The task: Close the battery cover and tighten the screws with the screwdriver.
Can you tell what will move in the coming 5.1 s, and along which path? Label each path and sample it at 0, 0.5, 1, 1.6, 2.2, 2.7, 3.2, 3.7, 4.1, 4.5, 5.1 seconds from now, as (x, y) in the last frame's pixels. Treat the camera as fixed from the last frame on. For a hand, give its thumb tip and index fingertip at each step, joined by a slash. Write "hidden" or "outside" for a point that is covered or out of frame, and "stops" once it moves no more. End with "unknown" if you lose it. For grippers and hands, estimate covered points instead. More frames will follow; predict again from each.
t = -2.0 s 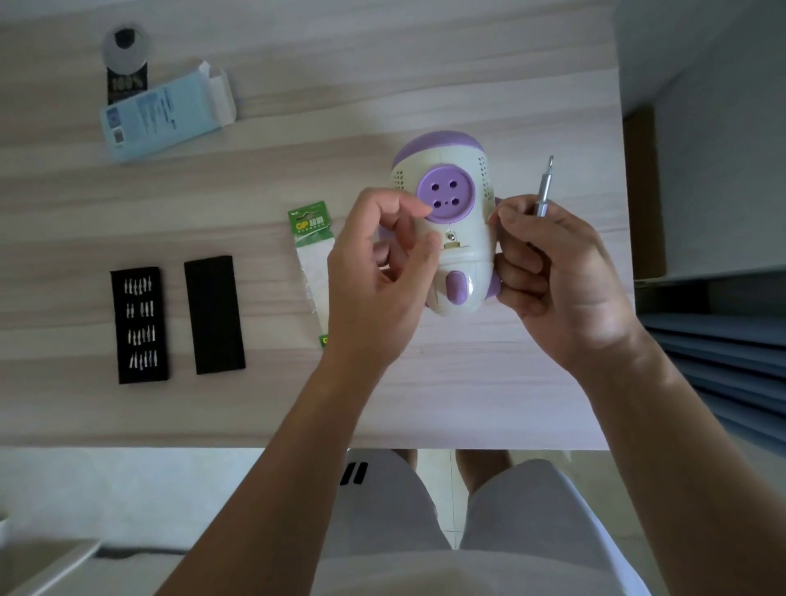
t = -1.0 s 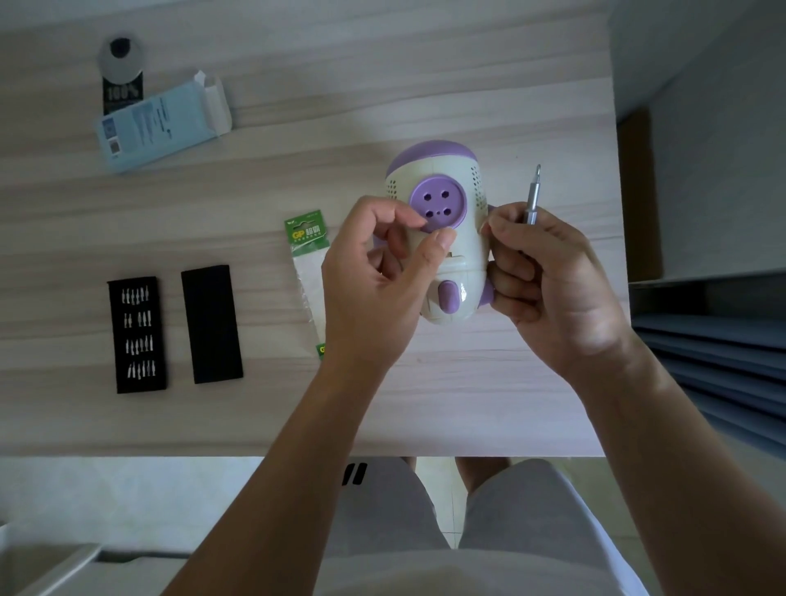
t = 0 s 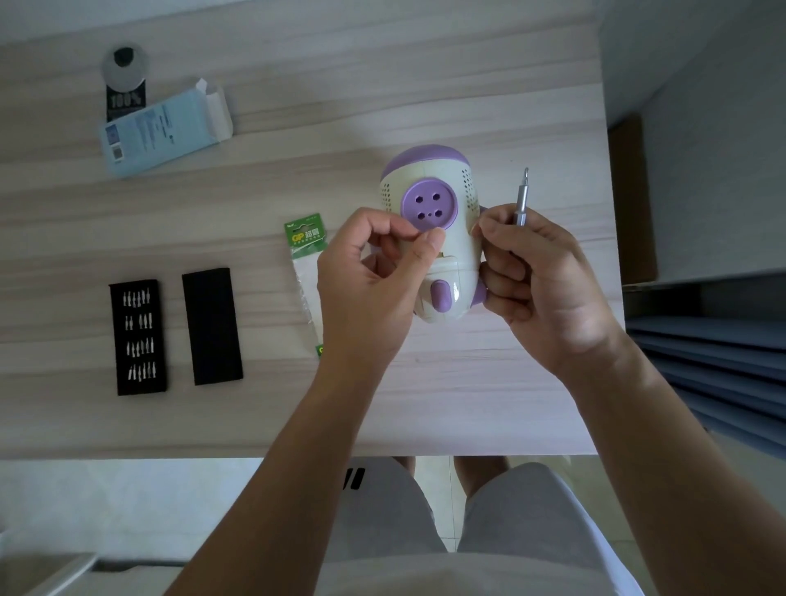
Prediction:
white and purple toy: (431, 230) (434, 232) (422, 236) (432, 234) (427, 233) (424, 233) (424, 235) (421, 235) (421, 236) (422, 234) (413, 232)
silver screwdriver: (521, 211) (540, 213) (555, 268) (524, 252) (507, 258) (506, 261) (505, 261) (500, 257) (499, 255) (491, 250) (468, 243)
small metal screwdriver bit: (526, 176) (548, 166) (485, 233) (458, 234) (442, 248) (439, 250) (438, 250) (435, 248) (435, 247) (432, 246) (423, 244)
left hand: (427, 235)/(409, 242) (399, 220)/(400, 230) (405, 267)/(395, 188) (445, 258)/(435, 169) (443, 259)/(429, 165) (439, 257)/(428, 166) (439, 257)/(425, 167) (438, 258)/(427, 168) (443, 258)/(431, 172) (440, 257)/(434, 171) (423, 259)/(434, 168)
right hand: (485, 230)/(488, 240) (536, 212)/(486, 223) (529, 261)/(532, 250) (517, 247)/(503, 243) (478, 248)/(485, 253) (477, 251)/(484, 256) (472, 250)/(482, 255) (468, 249)/(481, 256) (471, 247)/(481, 251) (466, 247)/(474, 254) (462, 240)/(468, 255)

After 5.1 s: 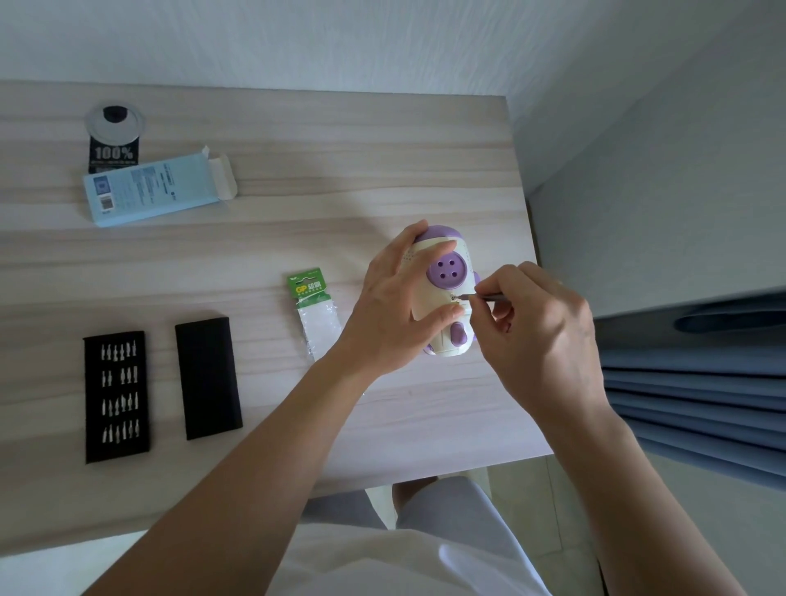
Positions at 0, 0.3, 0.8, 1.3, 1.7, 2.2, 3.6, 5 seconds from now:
silver screwdriver: (491, 297) (490, 297) (466, 298) (463, 300) (466, 299) stops
right hand: (487, 295)/(492, 305) (484, 295)/(489, 306) (473, 283)/(521, 315) (466, 287)/(505, 304) (487, 292)/(507, 303) (468, 285)/(493, 294) (483, 291)/(491, 288) (475, 290)/(494, 298)

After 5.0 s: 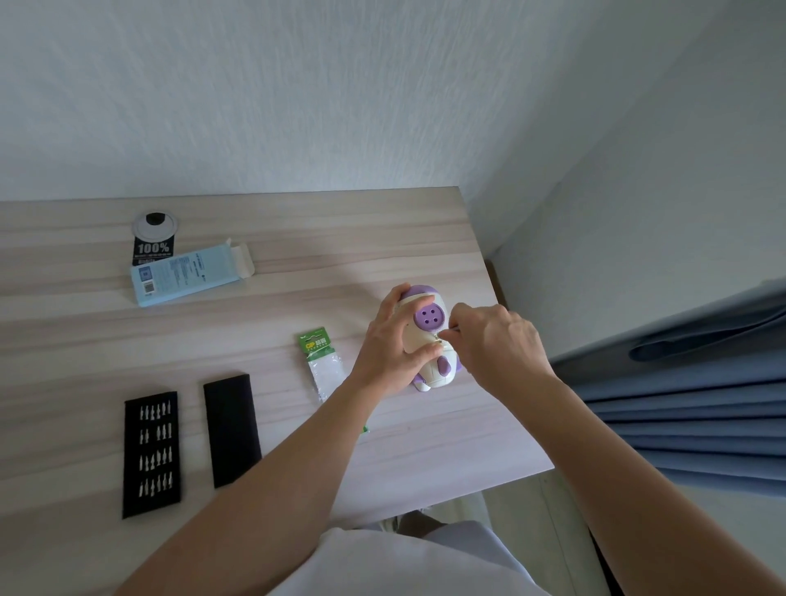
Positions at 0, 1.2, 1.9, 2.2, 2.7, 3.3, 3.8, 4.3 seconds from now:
right hand: (451, 330)/(465, 334) (445, 324)/(475, 340) (452, 327)/(467, 330) (451, 330)/(455, 326) (448, 329)/(466, 330) (456, 325)/(478, 338) (446, 340)/(475, 338) (448, 352)/(475, 349)

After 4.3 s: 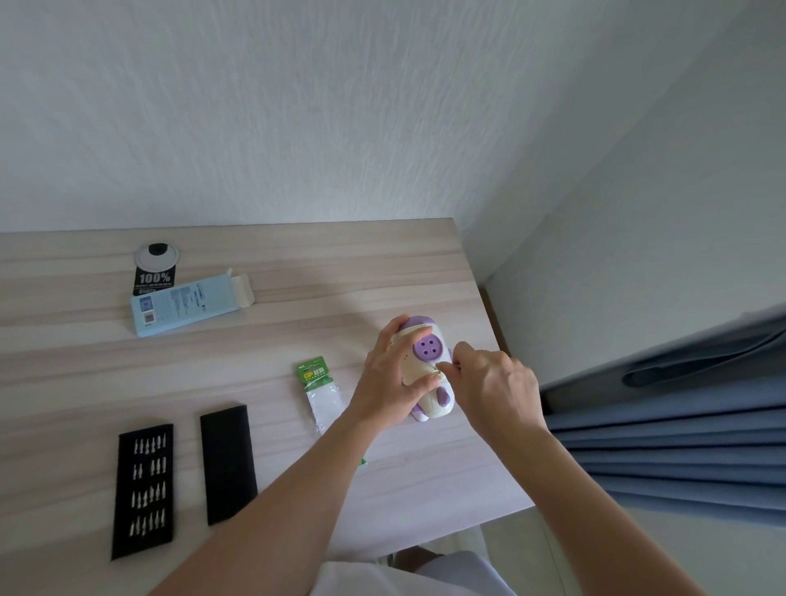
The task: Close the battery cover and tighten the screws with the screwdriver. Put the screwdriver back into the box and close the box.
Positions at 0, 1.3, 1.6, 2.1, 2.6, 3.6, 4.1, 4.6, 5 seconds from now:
silver screwdriver: (443, 370) (448, 365) (447, 367) (445, 368) (447, 368) (475, 372) (489, 366) (453, 378) (285, 477)
small metal screwdriver bit: hidden hidden hidden hidden hidden (460, 336) (496, 349) (498, 339) hidden
left hand: (439, 378)/(433, 331) (437, 379)/(429, 331) (437, 379)/(430, 331) (438, 378)/(431, 330) (445, 379)/(434, 331) (471, 354)/(488, 359) (487, 365)/(498, 372) (453, 384)/(467, 389) (297, 483)/(313, 468)
right hand: (445, 383)/(473, 382) (443, 357)/(475, 374) (445, 371)/(466, 375) (449, 370)/(475, 371) (452, 350)/(473, 363) (477, 374)/(473, 381) (498, 344)/(490, 353) (502, 337)/(500, 342) (395, 387)/(390, 389)

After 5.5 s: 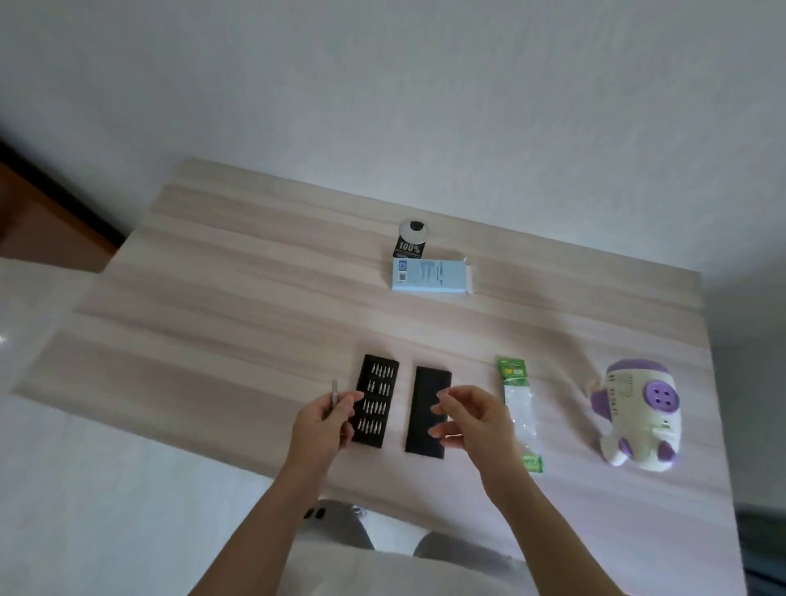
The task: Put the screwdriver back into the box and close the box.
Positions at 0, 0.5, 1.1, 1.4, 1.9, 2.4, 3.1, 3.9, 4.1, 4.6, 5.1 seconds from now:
silver screwdriver: (334, 396) (334, 381) (349, 371) (361, 344) (403, 315) (409, 320) (409, 316) (400, 319) (401, 324) (408, 325) (411, 322)
black tray of screwdriver bits: (373, 401) (373, 401) (364, 395) (384, 370) (436, 347) (445, 357) (441, 353) (440, 358) (443, 363) (449, 364) (449, 364)
small metal screwdriver bit: hidden hidden hidden hidden (462, 334) (449, 337) (443, 330) hidden hidden hidden hidden
left hand: (350, 403)/(363, 401) (348, 382)/(348, 400) (355, 379)/(358, 394) (370, 354)/(379, 364) (416, 328)/(433, 336) (424, 334)/(439, 346) (424, 329)/(441, 340) (416, 336)/(437, 342) (419, 340)/(439, 345) (424, 341)/(444, 349) (428, 339)/(448, 348)
right hand: (444, 401)/(440, 401) (386, 389)/(386, 390) (383, 385)/(383, 387) (405, 358)/(404, 362) (470, 331)/(468, 332) (455, 333)/(451, 338) (452, 326)/(449, 332) (440, 334)/(433, 324) (443, 345)/(433, 329) (448, 327)/(435, 330) (450, 337)/(437, 327)

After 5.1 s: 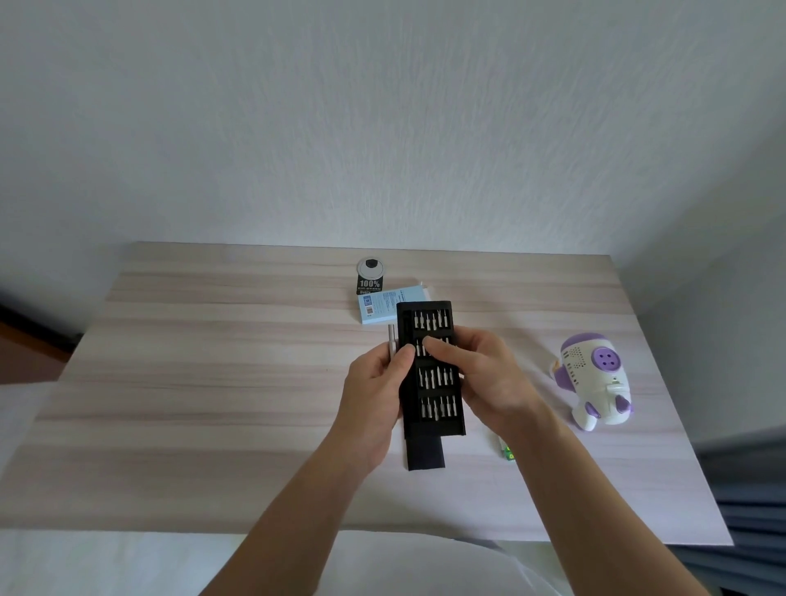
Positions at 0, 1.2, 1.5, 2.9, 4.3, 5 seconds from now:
black tray of screwdriver bits: (431, 369) (429, 360) (429, 363) (427, 365) (420, 368) (414, 373)
left hand: (409, 351)/(427, 354) (409, 343)/(425, 345) (408, 344)/(424, 346) (407, 345)/(418, 355) (396, 351)/(414, 352) (390, 355)/(410, 360)
right hand: (427, 345)/(414, 340) (433, 331)/(436, 339) (432, 334)/(435, 345) (431, 340)/(432, 349) (424, 346)/(411, 347) (412, 366)/(407, 352)

